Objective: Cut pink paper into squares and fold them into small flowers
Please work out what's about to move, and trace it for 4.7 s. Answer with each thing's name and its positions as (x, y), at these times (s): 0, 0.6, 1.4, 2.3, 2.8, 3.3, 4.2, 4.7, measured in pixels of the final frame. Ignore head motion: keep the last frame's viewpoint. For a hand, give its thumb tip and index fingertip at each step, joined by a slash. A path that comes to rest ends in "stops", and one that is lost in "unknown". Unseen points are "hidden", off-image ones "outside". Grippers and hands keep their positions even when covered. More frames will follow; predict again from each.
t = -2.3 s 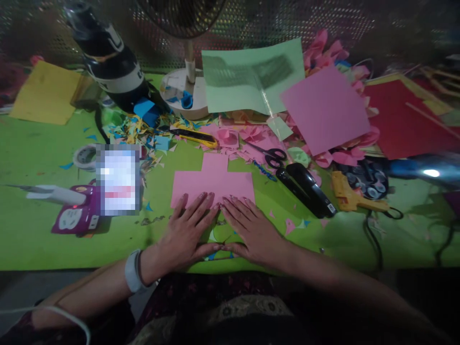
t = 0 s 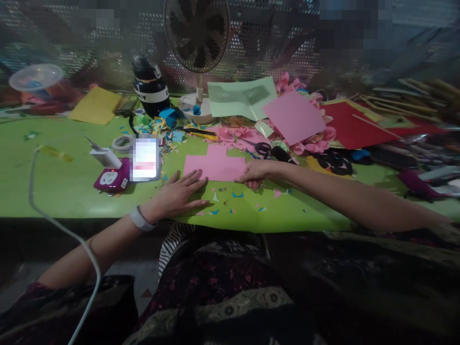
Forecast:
folded pink paper sheet: (216, 169) (215, 168) (216, 167) (211, 168) (218, 169) (218, 168) (211, 165) (208, 163)
yellow and black utility knife: (199, 133) (199, 133) (199, 133) (199, 133) (199, 133) (203, 128) (269, 175) (268, 174)
left hand: (207, 204)/(208, 178) (206, 201)/(208, 179) (225, 182)/(204, 185) (185, 181)/(166, 188) (216, 177)/(220, 166) (226, 180)/(226, 164) (219, 174)/(220, 158) (215, 171)/(217, 156)

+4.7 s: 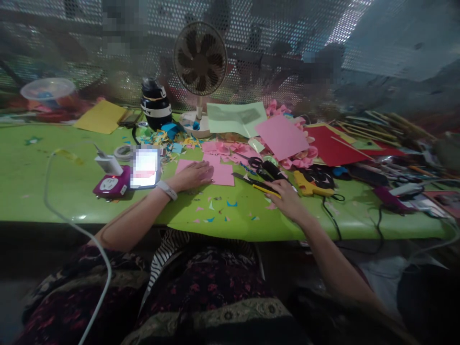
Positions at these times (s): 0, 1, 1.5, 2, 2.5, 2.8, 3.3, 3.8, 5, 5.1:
yellow and black utility knife: (260, 186) (251, 182) (252, 184) (247, 185) (240, 185) (239, 185) (241, 184) (236, 183) (231, 184) (229, 183)
left hand: (211, 181)/(213, 167) (213, 180)/(219, 172) (214, 180)/(219, 172) (215, 180)/(220, 171) (215, 179)/(221, 172) (215, 178)/(220, 172) (219, 176)/(224, 169) (194, 176)/(206, 173) (187, 172)/(191, 171) (187, 172)/(191, 171)
right hand: (267, 193)/(260, 183) (251, 186)/(248, 178) (254, 190)/(251, 183) (249, 190)/(245, 182) (242, 189)/(239, 182) (241, 190)/(237, 184) (241, 188)/(238, 182) (237, 187)/(234, 180) (232, 188)/(229, 182) (228, 188)/(226, 181)

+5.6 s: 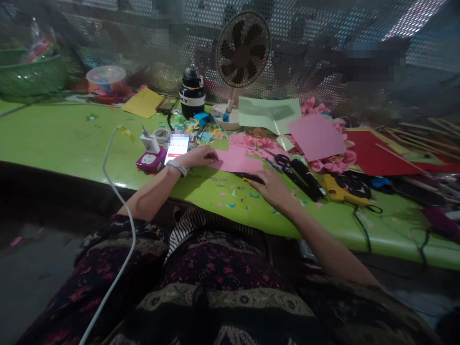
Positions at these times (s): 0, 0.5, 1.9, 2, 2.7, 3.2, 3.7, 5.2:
flat pink paper strip: hidden hidden hidden hidden hidden hidden (253, 138) (247, 149)
yellow and black utility knife: (249, 177) (248, 179) (235, 177) (232, 175) (243, 169) (257, 156) hidden (269, 160)
left hand: (213, 161)/(217, 161) (215, 162)/(217, 161) (212, 160)/(217, 161) (212, 160)/(217, 161) (216, 161)/(218, 158) (219, 170)/(217, 163) (217, 150)/(217, 139) (227, 173)/(228, 172)
right hand: (249, 182)/(246, 177) (247, 185)/(244, 178) (234, 183)/(231, 176) (232, 182)/(229, 175) (242, 174)/(240, 168) (247, 163)/(249, 156) (263, 147)/(260, 148) (246, 176)/(242, 179)

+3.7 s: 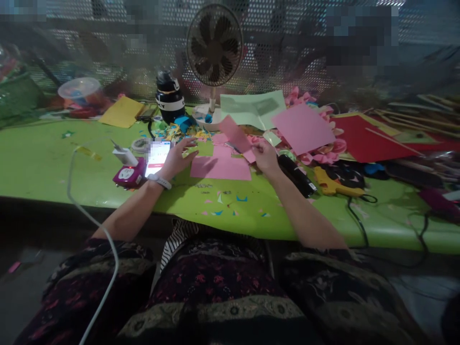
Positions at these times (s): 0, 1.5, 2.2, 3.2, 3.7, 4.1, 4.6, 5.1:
flat pink paper strip: (237, 137) (231, 149) stops
left hand: (200, 154)/(199, 142) (212, 177)/(215, 175) (225, 206)/(231, 171) (227, 207)/(234, 175) (209, 166)/(207, 163) unknown
right hand: (248, 145)/(246, 146) (232, 178)/(229, 181) (235, 172)/(233, 169) (245, 173)/(256, 148) (240, 173)/(240, 176) (243, 175)/(247, 178) stops

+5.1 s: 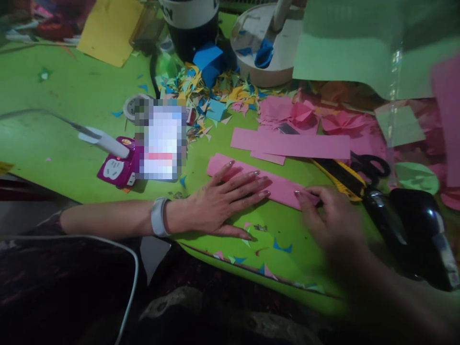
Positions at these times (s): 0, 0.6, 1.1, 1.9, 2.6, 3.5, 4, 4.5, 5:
folded pink paper sheet: (262, 183) (266, 186) (270, 191) (272, 190) (267, 190) (269, 192) (268, 192) (265, 191) (261, 190)
left hand: (245, 237)/(272, 196) (245, 234)/(271, 196) (243, 239)/(273, 207) (227, 180)/(217, 181) (221, 186)/(222, 159) (220, 182)/(210, 169) (218, 179)/(210, 168) (214, 178)/(204, 171) (212, 179)/(202, 171)
right hand: (296, 194)/(297, 196) (294, 200)/(298, 198) (295, 203)/(301, 205) (301, 199)/(306, 202) (302, 198)/(305, 200) (305, 203)/(311, 187) (305, 202)/(307, 186) (305, 202)/(308, 183) (312, 202)/(307, 183)

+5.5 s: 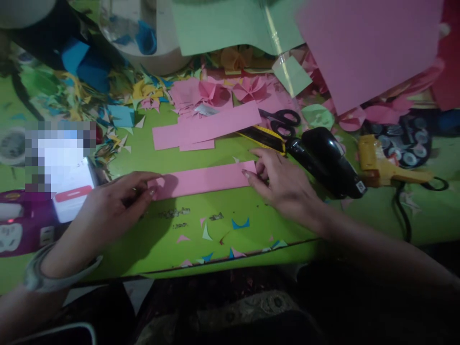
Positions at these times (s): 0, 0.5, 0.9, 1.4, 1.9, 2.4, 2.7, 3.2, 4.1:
folded pink paper sheet: (206, 179) (208, 176) (200, 179) (200, 178) (202, 180) (201, 176) (196, 183) (193, 185) (217, 181)
left hand: (153, 190)/(157, 180) (164, 194)/(201, 182) (129, 204)/(170, 186) (125, 205)/(164, 185) (126, 204)/(165, 189) (124, 205)/(162, 186) (118, 202)/(156, 186) (199, 201)/(179, 204) (207, 196)/(184, 201)
right hand: (248, 172)/(244, 153) (244, 173)/(210, 172) (265, 176)/(230, 169) (276, 180)/(243, 163) (170, 236)/(162, 183) (249, 222)/(247, 175) (233, 191)/(237, 177) (198, 192)/(207, 199) (217, 198)/(246, 188)

